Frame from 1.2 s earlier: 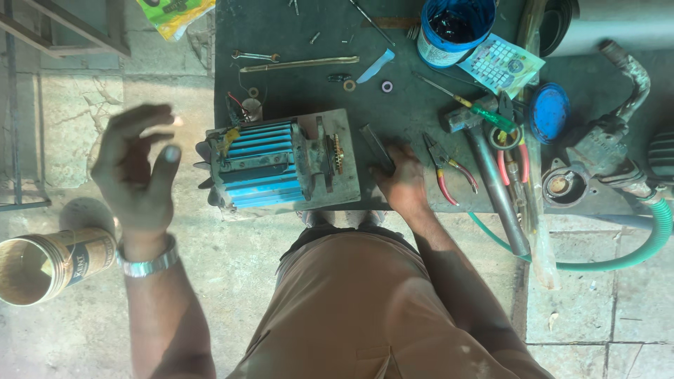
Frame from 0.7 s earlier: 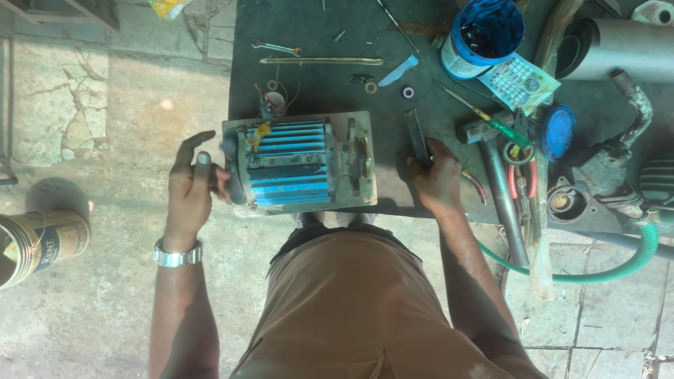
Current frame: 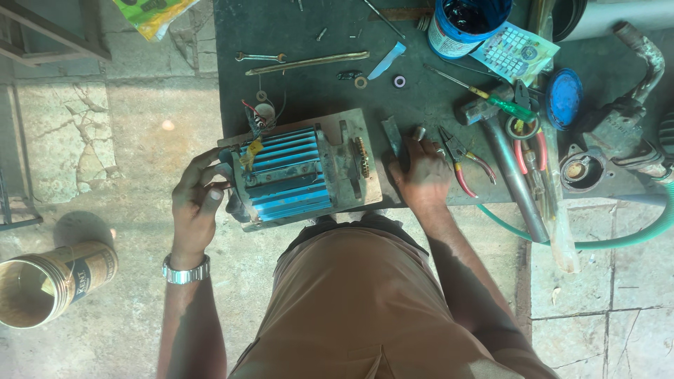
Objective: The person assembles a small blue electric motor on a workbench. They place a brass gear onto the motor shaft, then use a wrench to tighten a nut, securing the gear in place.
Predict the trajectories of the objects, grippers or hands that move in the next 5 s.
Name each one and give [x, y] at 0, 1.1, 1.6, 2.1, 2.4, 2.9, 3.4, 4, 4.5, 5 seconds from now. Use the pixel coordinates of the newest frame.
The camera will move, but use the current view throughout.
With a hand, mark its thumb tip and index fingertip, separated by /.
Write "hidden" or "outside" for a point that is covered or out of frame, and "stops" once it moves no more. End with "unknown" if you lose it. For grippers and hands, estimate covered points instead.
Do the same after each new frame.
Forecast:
flat dark steel bar: [396, 143] [396, 143] [396, 143] [396, 143] [407, 156] [454, 159] [503, 146] [465, 155] [486, 155] [490, 152]
small chrome socket: [419, 134] [372, 148] [369, 151] [377, 150] stops
black motor cooling fan: [231, 185] [264, 170] stops
left hand: [222, 188]/[218, 152] [393, 145]/[389, 135] [391, 157]/[383, 130] [386, 162]/[386, 127] [385, 161]/[384, 126] [383, 164]/[378, 134] [384, 167]/[374, 140] [385, 168]/[376, 140] [384, 167]/[372, 142] [386, 163]/[377, 139]
right hand: [393, 158]/[408, 142] [395, 148]/[391, 135] [398, 151]/[395, 141] [402, 148]/[400, 147] [393, 154]/[404, 127] [438, 151]/[470, 111] [490, 143]/[535, 118] [465, 148]/[508, 126] [472, 151]/[519, 131] [481, 148]/[523, 129]

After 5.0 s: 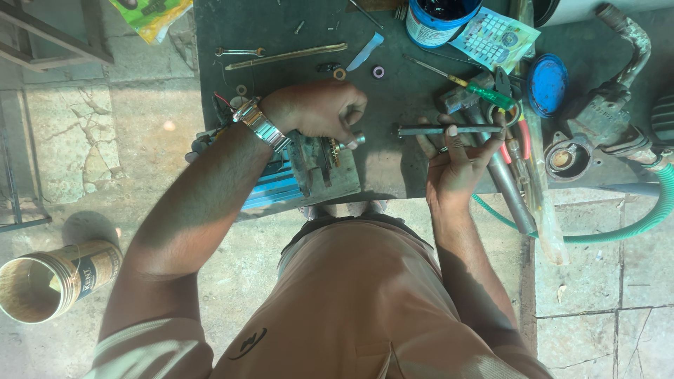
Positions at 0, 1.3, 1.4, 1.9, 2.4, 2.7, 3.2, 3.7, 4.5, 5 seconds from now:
flat dark steel bar: [449, 131] [432, 119] [414, 125] [453, 114] [422, 126] [417, 141] [413, 121] [371, 137] [383, 156] hidden
small chrome socket: [356, 140] [357, 141] [356, 140] [357, 141] [355, 142] [376, 136] [391, 125] [392, 123] [394, 120] [354, 145]
black motor cooling fan: [196, 148] [196, 148] [196, 148] [196, 148] [196, 148] [196, 148] [196, 148] [202, 183] [187, 180] [174, 167]
left hand: [354, 149]/[344, 125] [353, 153]/[344, 127] [352, 153]/[344, 128] [354, 151]/[345, 126] [353, 150]/[345, 125] [374, 147]/[368, 117] [188, 132]/[161, 107] [159, 177]/[172, 153] [173, 176]/[183, 144] [293, 174]/[273, 149]
right hand: [451, 130]/[497, 110] [434, 122]/[469, 106] [426, 123]/[465, 101] [439, 119]/[497, 103] [430, 127]/[482, 103] [411, 128]/[407, 114] [397, 128]/[407, 116] [377, 143]/[371, 123] [392, 129]/[390, 113] [354, 155]/[346, 137]

